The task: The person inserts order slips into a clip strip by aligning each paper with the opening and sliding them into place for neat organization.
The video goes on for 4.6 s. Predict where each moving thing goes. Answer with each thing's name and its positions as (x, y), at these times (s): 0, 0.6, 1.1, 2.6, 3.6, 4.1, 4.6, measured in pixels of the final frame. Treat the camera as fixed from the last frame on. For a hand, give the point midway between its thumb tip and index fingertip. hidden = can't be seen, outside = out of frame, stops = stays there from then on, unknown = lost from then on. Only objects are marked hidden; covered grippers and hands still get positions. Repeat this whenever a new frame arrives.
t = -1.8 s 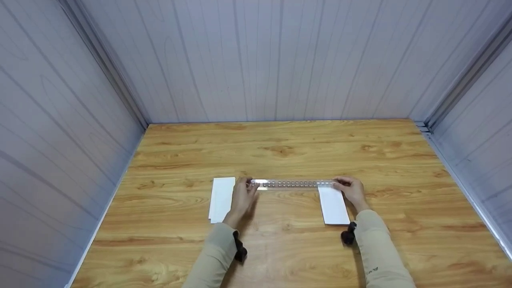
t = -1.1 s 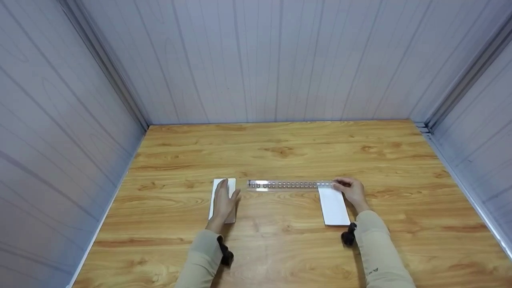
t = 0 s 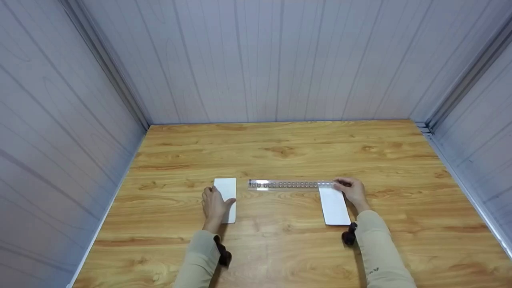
white paper order slip: (225, 200) (225, 199) (225, 198) (229, 196) (239, 196) (248, 199) (252, 202)
left hand: (222, 192) (221, 192) (221, 189) (223, 185) (232, 184) (240, 189) (243, 194)

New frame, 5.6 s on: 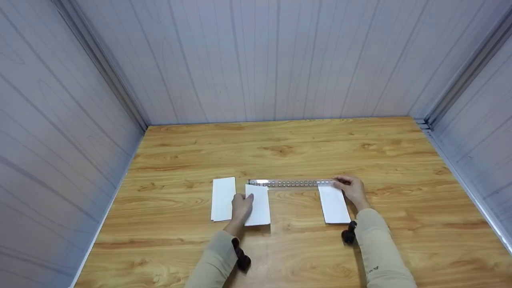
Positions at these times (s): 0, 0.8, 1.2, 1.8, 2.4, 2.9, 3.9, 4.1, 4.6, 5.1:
white paper order slip: (258, 205) (259, 202) (259, 202) (260, 201) (261, 201) (263, 201) (265, 201) (267, 201) (271, 202) (272, 201)
left hand: (248, 196) (249, 197) (249, 196) (250, 195) (252, 195) (253, 195) (256, 194) (257, 194) stops

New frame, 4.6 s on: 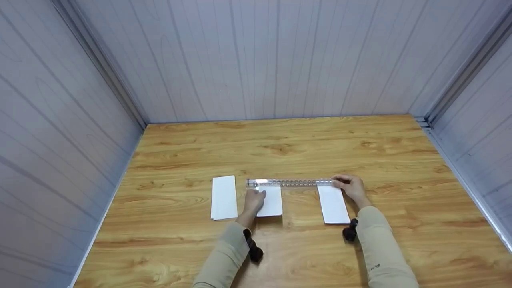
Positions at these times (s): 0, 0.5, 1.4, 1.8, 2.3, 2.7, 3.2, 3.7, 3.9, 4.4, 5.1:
white paper order slip: (270, 200) (272, 200) (275, 199) (278, 200) (282, 200) (285, 200) (288, 199) (290, 200) (291, 200) (294, 199) (297, 198)
left hand: (259, 191) (259, 189) (264, 190) (266, 189) (271, 190) (273, 190) (276, 190) (278, 190) (279, 190) (281, 190) (284, 190)

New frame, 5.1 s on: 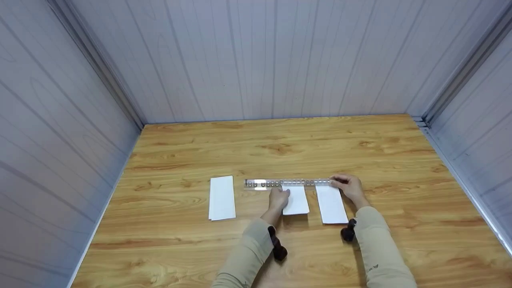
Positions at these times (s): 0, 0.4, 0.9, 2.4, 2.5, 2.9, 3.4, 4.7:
white paper order slip: (295, 198) (298, 199) (301, 199) (306, 198) stops
left hand: (282, 190) (285, 191) (288, 190) (292, 191) stops

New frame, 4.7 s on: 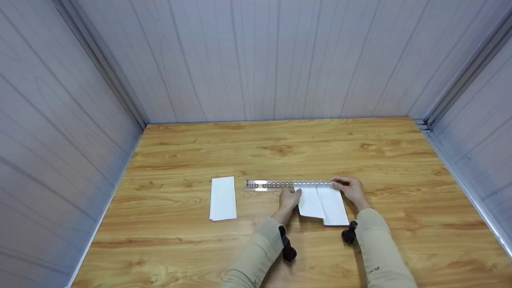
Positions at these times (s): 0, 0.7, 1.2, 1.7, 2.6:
left hand: (296, 190) (290, 193) (281, 190) (270, 190) (244, 185)

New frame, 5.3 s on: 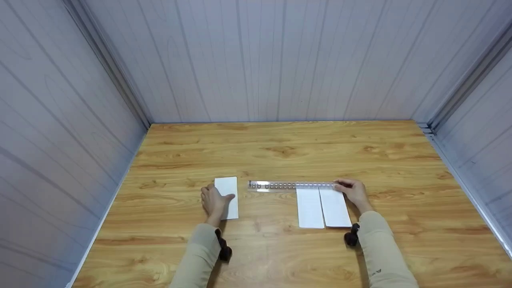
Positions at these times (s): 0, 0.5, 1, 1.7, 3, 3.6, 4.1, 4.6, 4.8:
white paper order slip: (226, 198) (225, 197) (224, 196) (225, 196) (229, 194) (236, 196) (245, 200) (251, 205) (253, 206)
left hand: (221, 189) (220, 190) (218, 187) (216, 185) (223, 181) (229, 184) (235, 188) (243, 193) (245, 195)

